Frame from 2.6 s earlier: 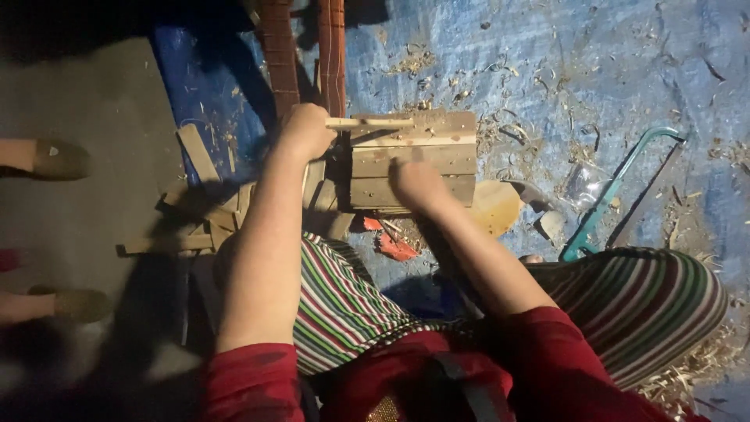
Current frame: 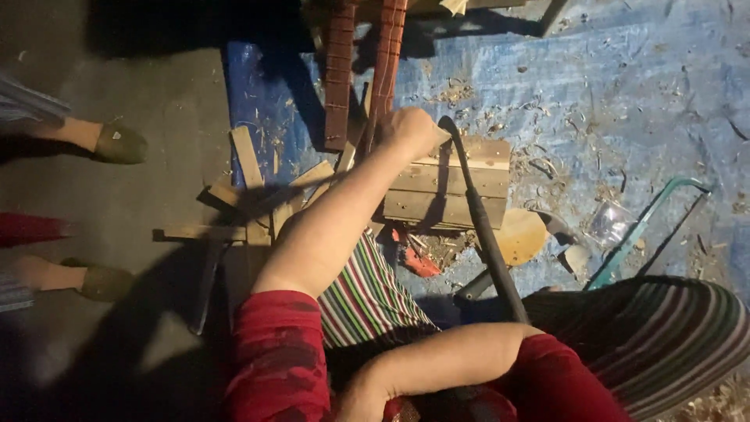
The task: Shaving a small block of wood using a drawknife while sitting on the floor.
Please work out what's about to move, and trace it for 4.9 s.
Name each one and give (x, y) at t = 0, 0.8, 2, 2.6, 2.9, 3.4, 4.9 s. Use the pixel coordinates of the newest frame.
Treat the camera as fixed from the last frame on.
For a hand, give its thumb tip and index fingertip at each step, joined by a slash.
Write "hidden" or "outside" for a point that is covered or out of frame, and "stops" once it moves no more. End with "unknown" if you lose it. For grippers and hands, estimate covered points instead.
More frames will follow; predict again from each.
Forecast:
pale flat wooden slat: (429, 136) (412, 124) (472, 154) (452, 158) (446, 152) (432, 133) (417, 108)
long-handled hooked knife: (475, 199) (468, 194) (428, 201) (527, 183) (528, 172) (507, 177) (444, 188)
left hand: (430, 128)/(425, 135) (400, 122)/(389, 122) (390, 131)/(384, 125) (411, 150)/(410, 137) (412, 146)/(411, 132) (451, 111)/(439, 119) (395, 109)/(390, 115)
right hand: outside (449, 184)/(457, 173) (420, 202)/(424, 197) (519, 139)/(507, 130) (517, 133)/(505, 125) (493, 142)/(479, 104) (432, 177)/(433, 178)

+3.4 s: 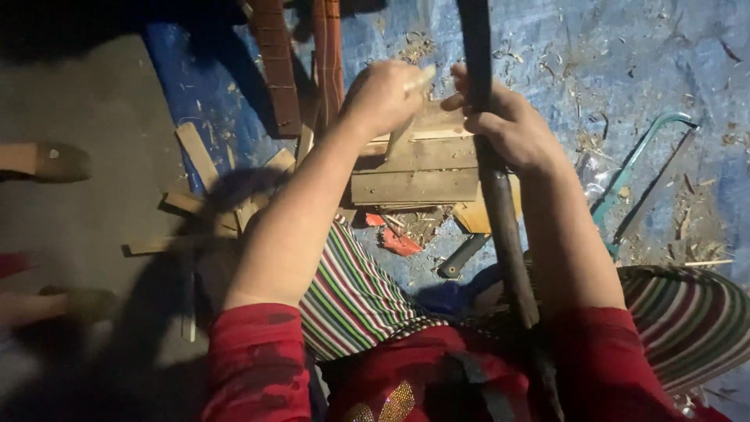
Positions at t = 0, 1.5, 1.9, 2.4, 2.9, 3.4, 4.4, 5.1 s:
pale flat wooden slat: (405, 113) (387, 83) (389, 79) (390, 80) (390, 80) (391, 83) (381, 91) (383, 100)
long-handled hooked knife: (491, 158) (426, 166) (422, 161) (418, 157) (416, 154) (419, 155) (439, 158) (445, 157)
left hand: (424, 84)/(412, 95) (363, 86)/(359, 92) (364, 87)/(360, 94) (367, 91)/(360, 98) (364, 90)/(362, 98) (367, 94)/(359, 95) (366, 95)/(353, 97) (368, 108)/(357, 106)
right hand: (472, 120)/(454, 76) (412, 155)/(414, 155) (408, 152)/(410, 147) (411, 149)/(415, 150) (407, 145)/(413, 147) (411, 144)/(414, 148) (433, 154)/(437, 151) (430, 165)/(436, 156)

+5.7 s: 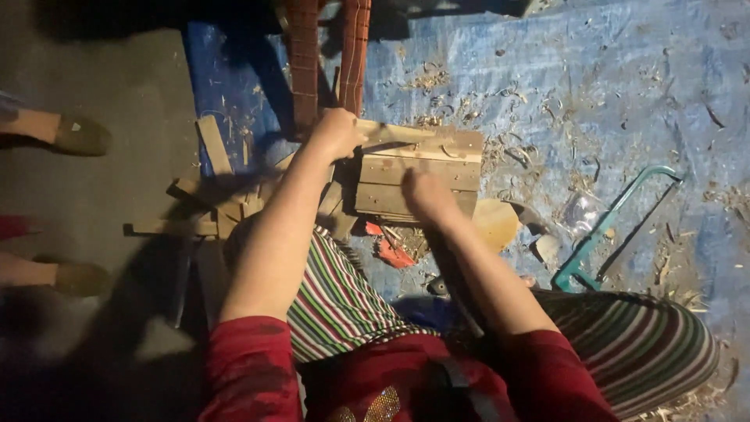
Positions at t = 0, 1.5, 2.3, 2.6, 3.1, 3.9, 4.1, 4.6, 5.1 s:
pale flat wooden slat: (389, 132) (393, 130) (394, 128) (391, 134) (393, 130) (433, 156) (420, 168) (389, 117) (380, 134)
long-handled hooked knife: (422, 197) (422, 198) (412, 201) (413, 204) (424, 195) (461, 188) (454, 191) (442, 192) (421, 197)
left hand: (358, 145)/(353, 142) (362, 150)/(353, 131) (370, 152)/(348, 133) (370, 161)/(346, 138) (358, 158)/(348, 139) (428, 169)/(413, 168) (408, 112)/(394, 120) (391, 124)/(383, 106) (364, 139)/(371, 131)
right hand: (406, 183)/(411, 180) (407, 193)/(401, 190) (396, 194)/(403, 190) (401, 198)/(405, 191) (412, 183)/(417, 184) (441, 153)/(440, 149) (429, 166)/(429, 153) (421, 175)/(423, 172) (400, 189)/(404, 180)

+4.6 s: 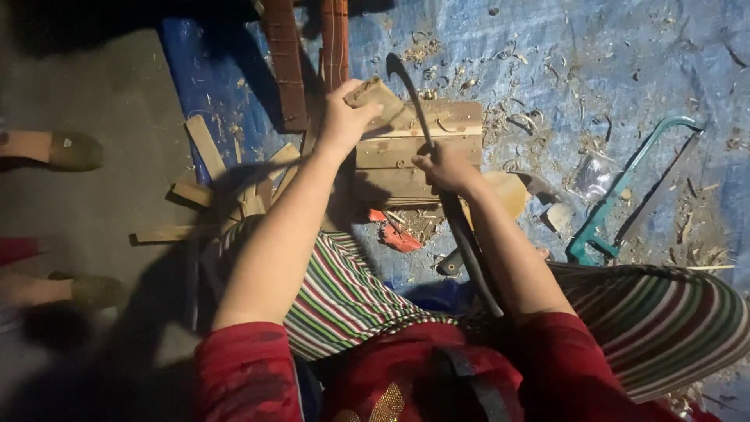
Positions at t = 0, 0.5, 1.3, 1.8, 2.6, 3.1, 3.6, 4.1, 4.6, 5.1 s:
pale flat wooden slat: (379, 101) (371, 120) (365, 111) (364, 111) (365, 108) (361, 106) (359, 104) (359, 111) (360, 117) (370, 120)
long-handled hooked knife: (441, 176) (419, 184) (415, 180) (429, 180) (411, 185) (421, 183) (430, 175) (440, 176) (443, 183) (427, 175)
left hand: (382, 108)/(371, 90) (354, 127)/(361, 117) (341, 122)/(336, 107) (337, 118)/(337, 109) (331, 115)/(334, 110) (330, 117)/(328, 101) (328, 120)/(316, 101) (331, 123)/(319, 109) (328, 123)/(324, 114) (346, 142)/(334, 127)
right hand: (417, 160)/(420, 156) (395, 177)/(400, 167) (398, 171)/(397, 168) (416, 165)/(418, 169) (401, 172)/(407, 172) (412, 164)/(412, 175) (419, 160)/(420, 165) (429, 166)/(432, 170) (433, 170)/(433, 174) (412, 172)/(415, 170)

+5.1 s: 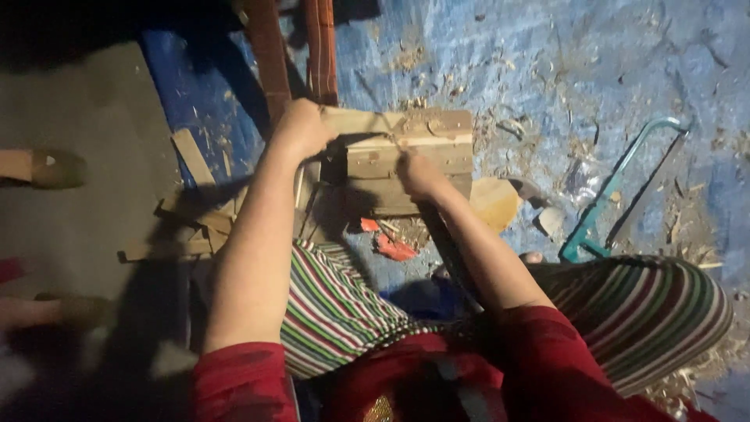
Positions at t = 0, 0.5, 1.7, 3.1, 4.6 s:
left hand: (332, 144)/(319, 128) (319, 134)/(314, 130) (340, 131)/(337, 94) (341, 125)/(339, 121) (342, 123)/(335, 120)

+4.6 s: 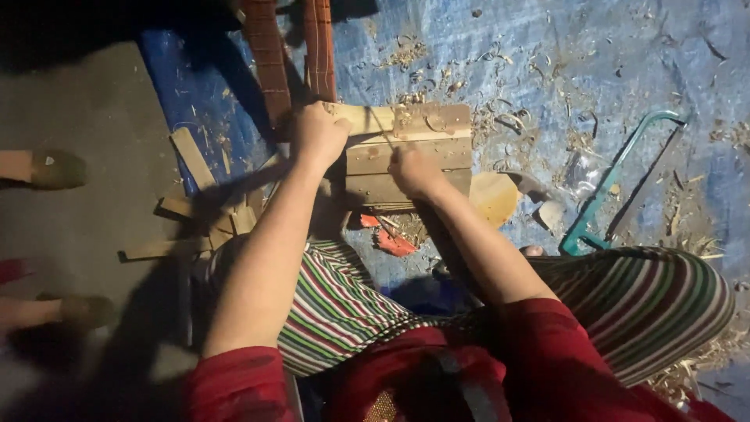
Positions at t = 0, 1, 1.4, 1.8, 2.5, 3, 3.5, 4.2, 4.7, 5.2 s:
pale flat wooden slat: (355, 118) (387, 172) (429, 136) (423, 117) (347, 98) (347, 102) (345, 103) (346, 101) (339, 96) (347, 105)
long-handled hooked knife: (405, 172) (420, 185) (457, 162) (461, 171) (413, 179) (417, 179) (419, 178) (403, 183) (399, 179) (408, 174)
left hand: (340, 125)/(332, 121) (384, 100)/(358, 72) (403, 216)/(440, 159) (441, 163)/(425, 145) (324, 74)/(323, 80) (311, 73)/(323, 83) (311, 74)/(318, 78) (311, 75)/(319, 82) (298, 68)/(300, 81) (320, 75)/(316, 97)
right hand: (395, 160)/(398, 165) (399, 173)/(400, 172) (438, 118)/(440, 141) (437, 122)/(436, 132) (397, 169)/(399, 179) (408, 173)/(412, 180) (411, 166)/(414, 175) (397, 163)/(402, 177) (391, 162)/(400, 172) (403, 156)/(408, 165)

